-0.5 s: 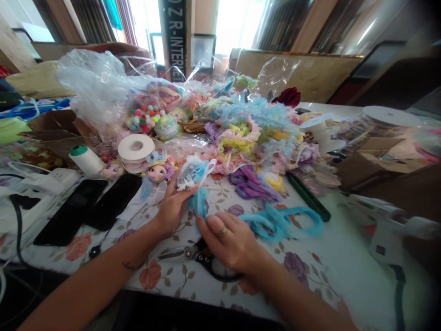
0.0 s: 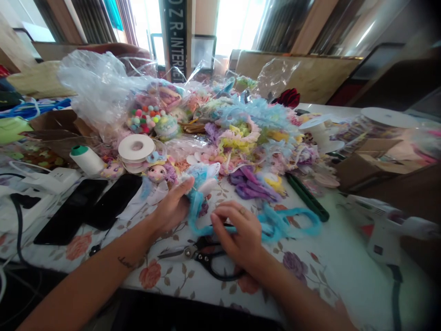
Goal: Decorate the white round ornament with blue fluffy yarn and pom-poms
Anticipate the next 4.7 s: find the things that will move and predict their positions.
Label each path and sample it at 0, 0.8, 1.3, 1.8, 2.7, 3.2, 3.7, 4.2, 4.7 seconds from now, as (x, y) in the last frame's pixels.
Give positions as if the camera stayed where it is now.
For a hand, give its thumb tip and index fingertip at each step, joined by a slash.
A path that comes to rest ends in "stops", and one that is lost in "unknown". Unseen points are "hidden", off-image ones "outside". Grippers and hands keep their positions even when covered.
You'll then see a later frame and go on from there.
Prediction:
white round ornament with blue trim: (202, 179) (208, 187) (204, 186) (206, 190) (196, 176) (200, 182) (207, 188) stops
blue fluffy yarn: (267, 225) (267, 227) (260, 226) (263, 225) (257, 225) (261, 224) (260, 224) (266, 223) (268, 223)
left hand: (196, 176)/(207, 182) (205, 187)/(215, 191) (200, 185)/(212, 188) (216, 222)/(210, 178) (197, 184)/(196, 183) (187, 169)/(207, 173) (201, 180)/(214, 186) (198, 177)/(212, 183) (212, 197)/(213, 202)
right hand: (213, 217)/(208, 218) (219, 207)/(212, 195) (205, 198)/(204, 198) (207, 202)/(210, 206) (192, 233)/(188, 236) (204, 214)/(202, 192) (204, 207)/(204, 202) (215, 205)/(211, 211) (217, 198)/(220, 206)

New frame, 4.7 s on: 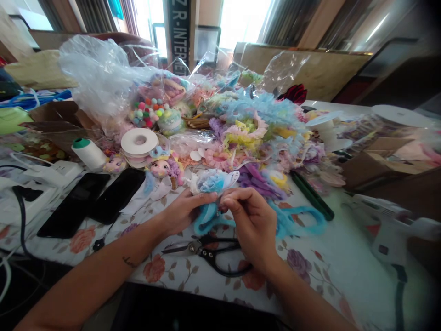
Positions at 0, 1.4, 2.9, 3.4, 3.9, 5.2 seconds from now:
white round ornament with blue trim: (212, 185) (190, 166) (190, 170) stops
blue fluffy yarn: (279, 222) (260, 220) (257, 209) stops
white hot glue gun: (393, 226) hidden (249, 212) (246, 215) (246, 216) hidden
left hand: (220, 193)/(220, 199) (193, 166)/(194, 166) (198, 171)/(188, 181) unknown

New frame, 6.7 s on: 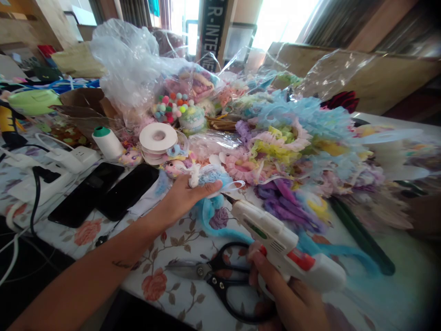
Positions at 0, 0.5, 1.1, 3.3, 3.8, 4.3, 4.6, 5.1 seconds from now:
white hot glue gun: (284, 243) (282, 243) (275, 248) (282, 244) (280, 245) (278, 247) (275, 248) (282, 247)
left hand: (222, 182)/(212, 193) (220, 181)/(216, 186) (222, 182)/(218, 181) unknown
right hand: (248, 254)/(256, 282) (252, 251)/(256, 280) (247, 258)/(253, 276) (253, 250)/(257, 280) (250, 254)/(256, 279) (248, 254)/(251, 268) (246, 258)/(250, 273) (251, 252)/(255, 276)

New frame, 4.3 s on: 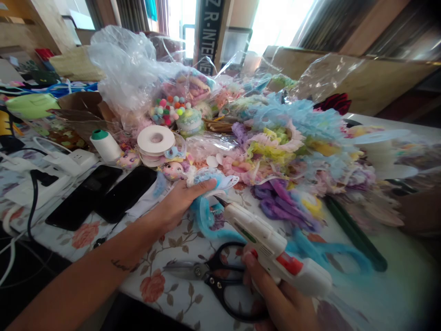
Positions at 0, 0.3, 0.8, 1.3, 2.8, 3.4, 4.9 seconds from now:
white round ornament with blue trim: (211, 184) (212, 185) (212, 186) (212, 186) (212, 186) (211, 185) (199, 169)
blue fluffy yarn: (294, 245) (293, 245) (295, 245) (293, 246) (297, 245) (295, 244) (303, 264)
left hand: (217, 179)/(219, 183) (218, 180)/(221, 189) (217, 179)/(221, 190) (217, 180)/(221, 191) (215, 179)/(222, 190) (214, 178)/(220, 190) (208, 169)/(203, 164)

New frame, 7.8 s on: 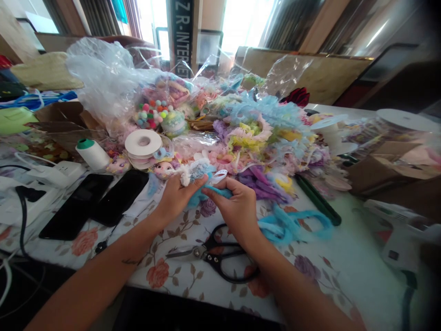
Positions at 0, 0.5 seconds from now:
blue fluffy yarn: (271, 226) (280, 222)
left hand: (206, 175)/(200, 185) (201, 180)/(201, 174)
right hand: (205, 187)/(214, 196) (220, 195)/(215, 199)

